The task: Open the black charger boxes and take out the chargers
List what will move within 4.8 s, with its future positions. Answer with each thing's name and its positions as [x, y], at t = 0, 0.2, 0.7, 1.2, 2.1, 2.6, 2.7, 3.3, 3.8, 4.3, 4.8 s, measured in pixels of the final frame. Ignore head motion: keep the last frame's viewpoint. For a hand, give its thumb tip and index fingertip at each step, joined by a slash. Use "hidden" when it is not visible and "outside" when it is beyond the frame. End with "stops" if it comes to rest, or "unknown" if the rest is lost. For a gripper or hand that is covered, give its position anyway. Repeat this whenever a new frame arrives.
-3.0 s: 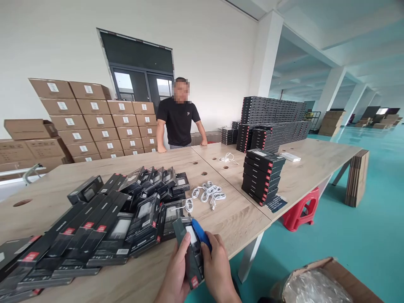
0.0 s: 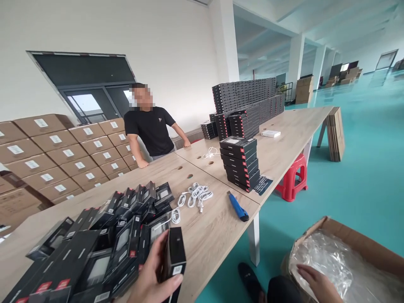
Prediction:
black charger box: [173, 263] [190, 258] [183, 277] [187, 275] [182, 270] [181, 271] [167, 283] [170, 286] [168, 293] [172, 291] [177, 286]
clear tray with white charger and cable: hidden hidden hidden hidden hidden hidden [185, 259] [188, 264] [178, 278] [181, 273] [184, 269]
left hand: [180, 273]/[171, 231] [196, 275]/[184, 230] [192, 290]/[185, 246] [189, 288]/[192, 253] [176, 298]/[177, 247] [173, 299]/[174, 250] outside/[167, 252] outside/[171, 259] outside/[173, 260] outside/[175, 264] outside/[177, 265]
right hand: [299, 267]/[296, 268] [250, 253]/[240, 251] [188, 287]/[178, 266] [190, 284]/[178, 269] [200, 266]/[187, 259] [187, 265]/[195, 264] [199, 241]/[201, 247] [200, 260]/[194, 260] [182, 284]/[177, 261] [188, 281]/[180, 256] [191, 271]/[185, 255]

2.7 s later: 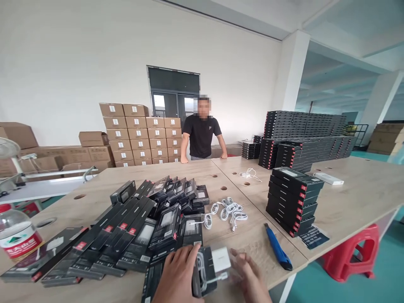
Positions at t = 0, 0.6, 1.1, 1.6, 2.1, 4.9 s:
black charger box: [198, 274] [200, 279] [197, 284] [200, 285] [205, 284] hidden
clear tray with white charger and cable: [218, 263] [219, 270] [206, 276] [207, 274] [212, 272] hidden
left hand: [193, 300]/[201, 246] outside/[203, 254] outside/[204, 256] outside/[205, 262] outside/[207, 263] unknown
right hand: [237, 253]/[233, 261] [232, 273]/[226, 269] [210, 285]/[207, 260] [213, 287]/[209, 257] [219, 278]/[214, 259] unknown

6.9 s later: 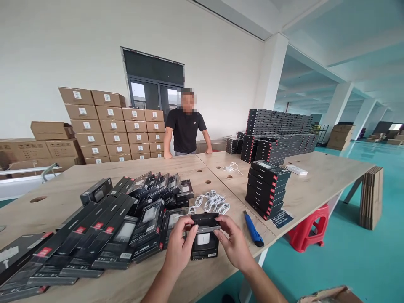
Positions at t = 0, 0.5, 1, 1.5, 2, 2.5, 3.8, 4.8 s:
blue utility knife: [253, 229] [253, 229] [253, 229] [253, 229] [253, 229] [247, 223] [221, 193] [236, 230]
black charger box: [205, 237] [204, 239] [206, 241] [214, 232] [270, 155] [273, 163] stops
black charger box: [174, 222] [174, 222] [174, 222] [174, 222] [174, 222] [174, 222] hidden [212, 250]
left hand: [195, 224]/[194, 222] [193, 232]/[194, 227] [195, 228]/[202, 227] [197, 214]/[198, 207] [198, 255]/[209, 236] [193, 255]/[198, 229] unknown
right hand: [216, 227]/[216, 220] [215, 228]/[216, 226] [213, 226]/[211, 228] [210, 256]/[223, 219] [276, 165]/[278, 156] [242, 227]/[249, 218] [219, 194]/[218, 196] [224, 232]/[230, 233]

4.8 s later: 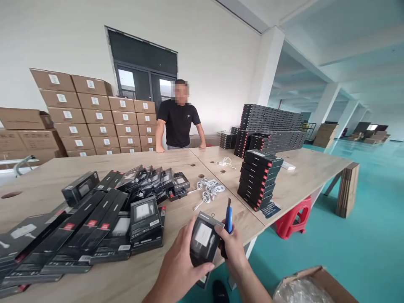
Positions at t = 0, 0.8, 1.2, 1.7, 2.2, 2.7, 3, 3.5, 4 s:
blue utility knife: [228, 223] [211, 252] [202, 245] [201, 247] [201, 246] [203, 240] [201, 234] [207, 236] [226, 228]
black charger box: [204, 242] [189, 222] [188, 222] [186, 227] [187, 228] [190, 231] [193, 235] [186, 221] [184, 237]
left hand: [203, 256]/[192, 217] [178, 212]/[195, 214] [179, 212]/[194, 215] [179, 214]/[195, 217] [179, 215]/[194, 217] [183, 214]/[197, 226] [187, 215]/[197, 228] [177, 214]/[191, 217] [173, 224]/[183, 224]
right hand: [216, 225]/[221, 225] [214, 256]/[210, 250] [206, 255]/[202, 243] [205, 256]/[200, 245] [206, 255]/[201, 245] [206, 249]/[203, 238] [205, 239]/[203, 228] [209, 242]/[206, 231] [228, 232]/[228, 226]

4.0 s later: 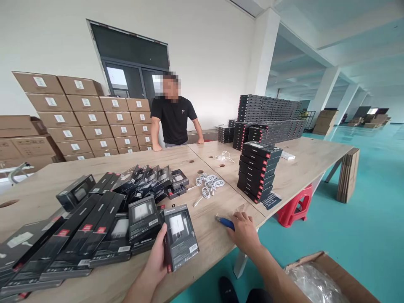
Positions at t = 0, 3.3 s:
black charger box: [180, 237] [174, 253]
left hand: [171, 222]/[183, 221] [168, 248]/[175, 236]

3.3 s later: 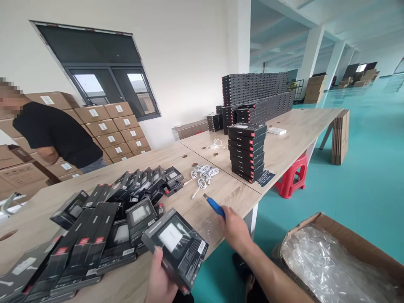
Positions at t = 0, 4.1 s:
blue utility knife: [216, 207] [231, 204]
black charger box: [176, 248] [184, 245]
left hand: [167, 245]/[175, 232] [188, 226]/[185, 216]
right hand: [222, 216]/[221, 211] [294, 232]/[294, 233]

